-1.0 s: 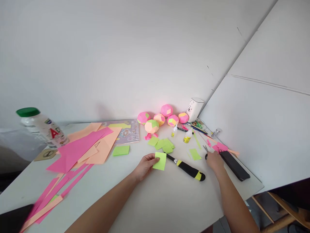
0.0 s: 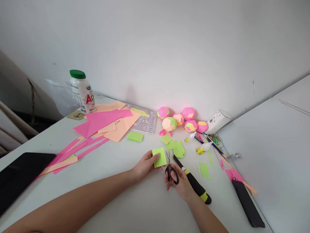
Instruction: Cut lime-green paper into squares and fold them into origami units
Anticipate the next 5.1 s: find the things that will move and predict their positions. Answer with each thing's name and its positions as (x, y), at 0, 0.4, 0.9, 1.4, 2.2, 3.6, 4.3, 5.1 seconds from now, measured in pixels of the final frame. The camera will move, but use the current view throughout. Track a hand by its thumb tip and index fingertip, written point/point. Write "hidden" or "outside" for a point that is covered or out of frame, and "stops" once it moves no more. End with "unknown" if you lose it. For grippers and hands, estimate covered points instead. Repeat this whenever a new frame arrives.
right hand: (171, 171)/(166, 167) (169, 177)/(165, 172) (168, 177)/(164, 171) stops

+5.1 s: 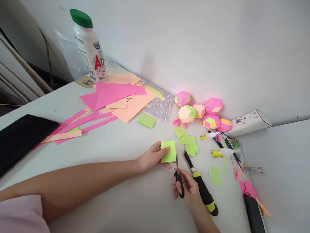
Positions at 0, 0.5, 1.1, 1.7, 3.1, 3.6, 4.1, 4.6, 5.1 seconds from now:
lime-green paper square: (169, 151) (169, 152) (170, 156) (170, 155) (170, 154) (170, 157) (171, 159) stops
left hand: (173, 146)/(171, 148) (173, 147)/(172, 148) (176, 156)/(176, 163) (176, 156)/(176, 163) (175, 154)/(176, 163) (177, 157)/(176, 165) (177, 158)/(174, 171) stops

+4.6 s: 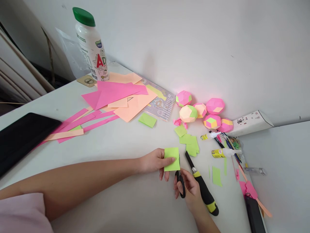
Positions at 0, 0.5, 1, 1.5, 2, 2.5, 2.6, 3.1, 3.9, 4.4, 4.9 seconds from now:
lime-green paper square: (172, 159) (172, 159) (172, 162) (172, 164) (173, 164) (173, 167) (173, 167) (173, 164) (179, 154) (178, 157) (179, 157)
left hand: (178, 159)/(174, 173) (178, 159)/(174, 173) (179, 161)/(172, 175) (179, 164)/(173, 180) (180, 164)/(173, 181) (179, 169)/(175, 184) (180, 169)/(175, 184) (180, 165)/(174, 180) (181, 164)/(172, 163) stops
right hand: (178, 180)/(175, 170) (178, 180)/(175, 170) (178, 180)/(175, 169) (178, 180)/(175, 169) (178, 179)/(175, 169) (178, 180)/(176, 168) (178, 180)/(176, 168) (180, 178)/(178, 167) (184, 181)/(180, 168) stops

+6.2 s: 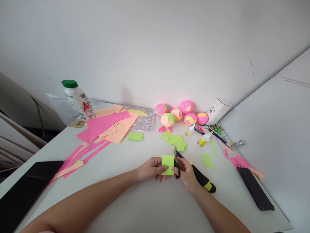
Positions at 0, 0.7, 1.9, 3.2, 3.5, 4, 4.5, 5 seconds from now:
lime-green paper square: (168, 165) (162, 152) stops
left hand: (169, 167)/(168, 170) (163, 154)/(162, 157) stops
right hand: (172, 168)/(173, 159) (172, 170)/(170, 166) stops

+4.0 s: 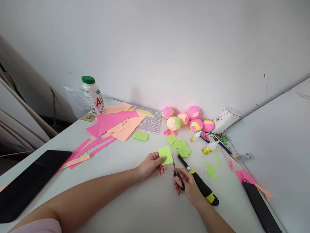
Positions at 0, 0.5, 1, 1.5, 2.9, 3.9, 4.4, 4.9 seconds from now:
lime-green paper square: (166, 155) (166, 155) (165, 156) (165, 155) (166, 157) (166, 159) (167, 159) (168, 162)
left hand: (168, 157)/(165, 160) (168, 157)/(165, 160) (168, 157)/(165, 160) (168, 157)/(165, 160) (168, 157)/(166, 163) (169, 160)/(167, 168) stops

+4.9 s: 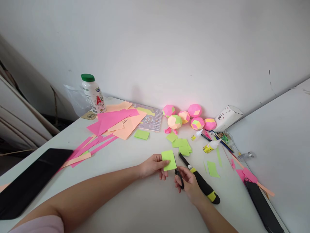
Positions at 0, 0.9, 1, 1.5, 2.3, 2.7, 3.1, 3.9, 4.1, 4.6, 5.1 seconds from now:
lime-green paper square: (169, 161) (169, 162) (170, 162) (169, 162) (169, 162) (169, 163) (170, 165) (170, 166) (170, 166) (170, 163) (167, 153)
left hand: (171, 161)/(169, 169) (171, 163)/(169, 172) (172, 163)/(168, 172) (172, 164)/(168, 173) (171, 158)/(172, 170) (170, 159)/(168, 166) (170, 161)/(168, 170) (171, 162)/(168, 172) (172, 162)/(168, 172) (170, 160)/(169, 166) (170, 159)/(166, 156)

